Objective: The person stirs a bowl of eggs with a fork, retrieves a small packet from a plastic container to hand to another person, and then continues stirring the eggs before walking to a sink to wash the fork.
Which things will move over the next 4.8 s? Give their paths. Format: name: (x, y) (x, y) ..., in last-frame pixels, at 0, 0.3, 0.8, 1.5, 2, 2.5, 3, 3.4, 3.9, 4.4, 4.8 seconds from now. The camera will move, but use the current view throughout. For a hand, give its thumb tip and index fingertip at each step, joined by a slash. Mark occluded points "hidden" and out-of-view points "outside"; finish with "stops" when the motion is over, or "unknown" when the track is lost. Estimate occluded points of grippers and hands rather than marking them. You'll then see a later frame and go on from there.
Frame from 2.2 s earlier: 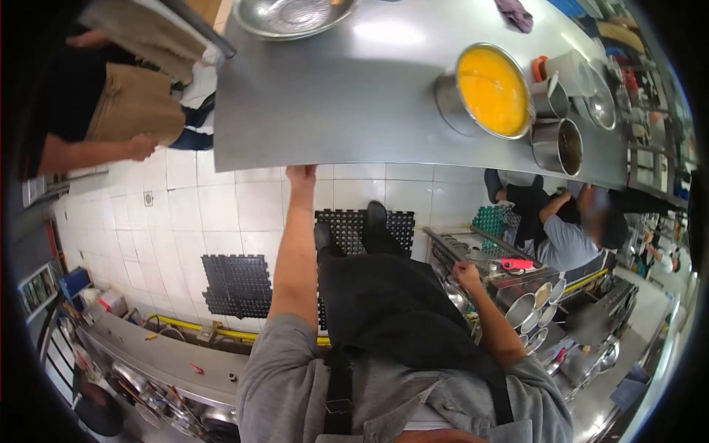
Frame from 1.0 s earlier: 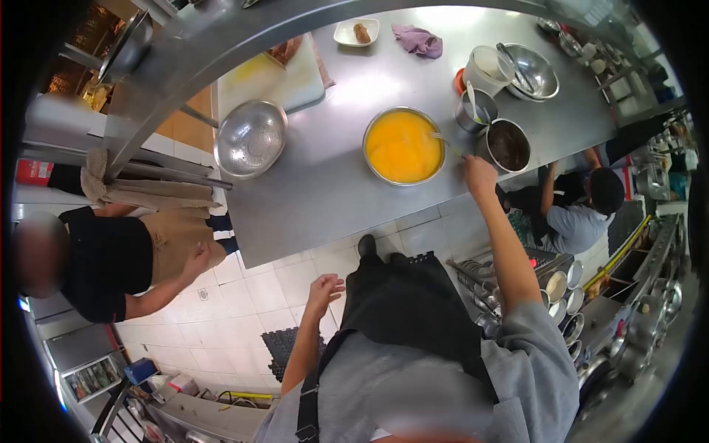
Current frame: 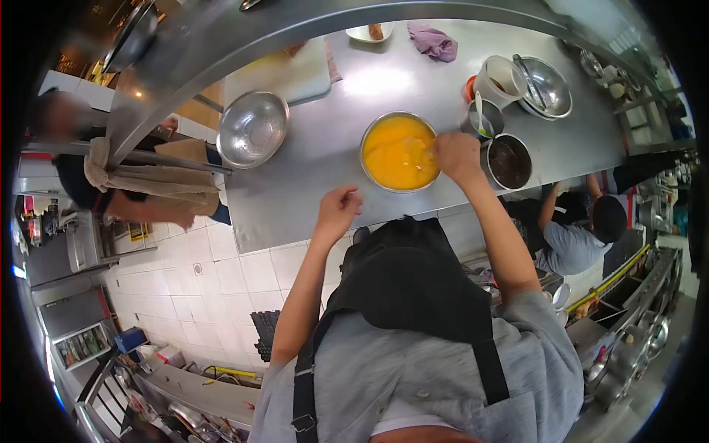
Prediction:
metal fork: (428, 152) (420, 157) (409, 162) (412, 149) (420, 143) (410, 168) (406, 158) (418, 163) (422, 150) (417, 153) (423, 144)
left hand: (360, 196)/(357, 190) (376, 181)/(375, 187) (365, 169)/(364, 173) (374, 176)/(374, 183) (375, 176)/(374, 183) (375, 176)/(374, 184) (374, 174)/(375, 182) (373, 175)/(377, 180) stops
right hand: (438, 151)/(440, 155) (430, 155)/(434, 157) (415, 152)/(425, 156) (414, 145)/(422, 151) (420, 145)/(431, 151) (413, 164)/(422, 168) (415, 146)/(422, 146) (420, 161)/(432, 164) (423, 147)/(434, 152) (417, 152)/(426, 154) (428, 140)/(438, 145)

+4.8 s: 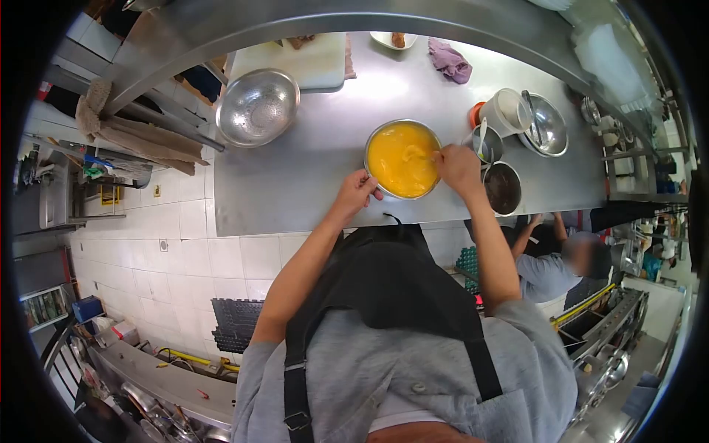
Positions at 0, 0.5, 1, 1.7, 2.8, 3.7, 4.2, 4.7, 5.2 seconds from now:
metal fork: (430, 157) (418, 163) (420, 170) (412, 177) (417, 164) (420, 181) (413, 171) (428, 159) (428, 156)
right hand: (436, 155)/(444, 161) (423, 164)/(429, 169) (424, 169)/(433, 174) (419, 171)/(429, 174) (427, 156)/(434, 159) (422, 180)/(433, 185) (423, 161)/(432, 167) (431, 154)/(439, 162) (428, 162)/(435, 166)

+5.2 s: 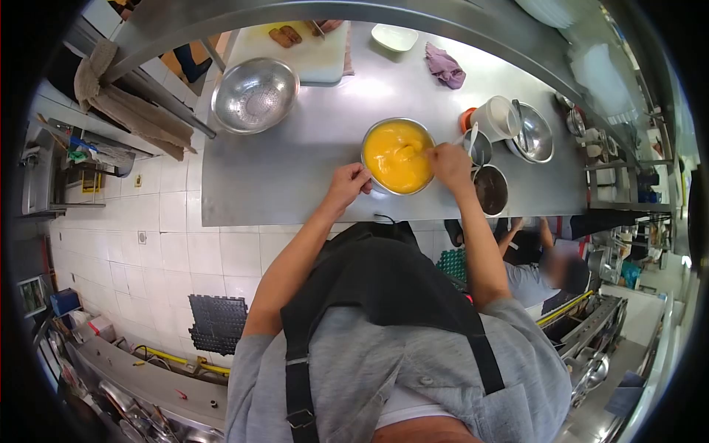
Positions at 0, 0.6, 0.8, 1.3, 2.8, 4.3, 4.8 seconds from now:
metal fork: (423, 154) (417, 162) (408, 166) (391, 171) (417, 177) (423, 156) (419, 164)
right hand: (423, 160)/(430, 164) (423, 159)/(432, 164) (417, 158)/(426, 161) (392, 173)/(402, 173) (421, 172)/(426, 174) (427, 159)/(433, 166) (419, 166)/(428, 171)

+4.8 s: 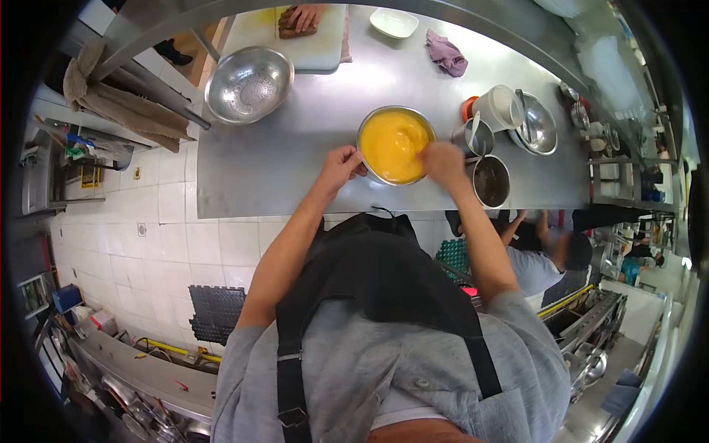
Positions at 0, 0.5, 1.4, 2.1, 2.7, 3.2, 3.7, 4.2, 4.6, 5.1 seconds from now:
metal fork: (418, 154) (409, 166) (389, 156) (415, 130) (429, 157) (417, 168) (401, 148) (410, 131) (394, 140) (391, 139)
right hand: (417, 155)/(427, 161) (410, 163)/(424, 168) (395, 156)/(404, 159) (421, 131)/(428, 134) (427, 156)/(437, 159) (418, 161)/(427, 162) (405, 144)/(414, 147) (413, 130)/(424, 134) (395, 142)/(407, 145) (393, 141)/(405, 143)

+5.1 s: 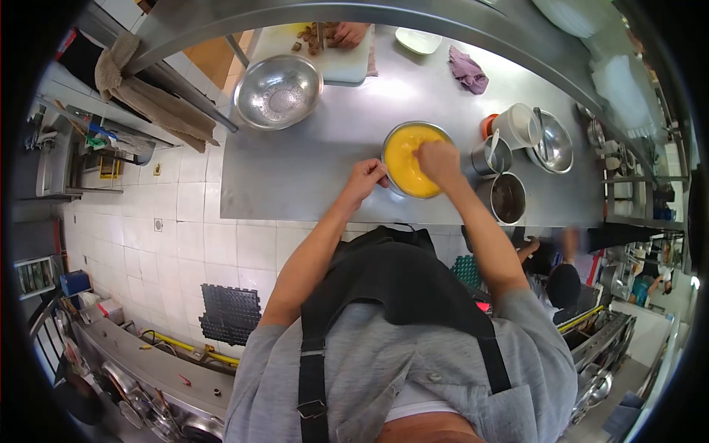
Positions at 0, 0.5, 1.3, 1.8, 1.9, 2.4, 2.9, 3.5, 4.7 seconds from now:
metal fork: (414, 153) (416, 153) (420, 177) (414, 176) (414, 150) (415, 150) (415, 150) (437, 151) (432, 171)
right hand: (416, 155)/(428, 158) (421, 154)/(428, 157) (426, 177)/(432, 179) (423, 176)/(426, 178) (423, 153)/(425, 155) (417, 150)/(427, 152) (423, 152)/(425, 153) (441, 148)/(449, 152) (436, 168)/(445, 173)

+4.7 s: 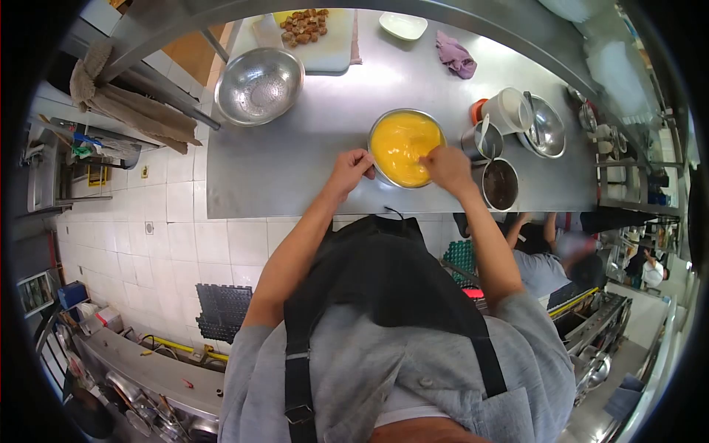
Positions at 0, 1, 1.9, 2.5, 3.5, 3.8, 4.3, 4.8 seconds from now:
metal fork: (421, 159) (435, 168) (436, 145) (432, 165) (428, 165) (423, 128) (429, 132) (431, 140)
right hand: (425, 156)/(434, 161) (436, 166)/(445, 170) (438, 144)/(447, 148) (434, 163)/(443, 165) (429, 165)/(440, 164) (430, 128)/(437, 130) (432, 132)/(439, 135) (433, 139)/(441, 141)

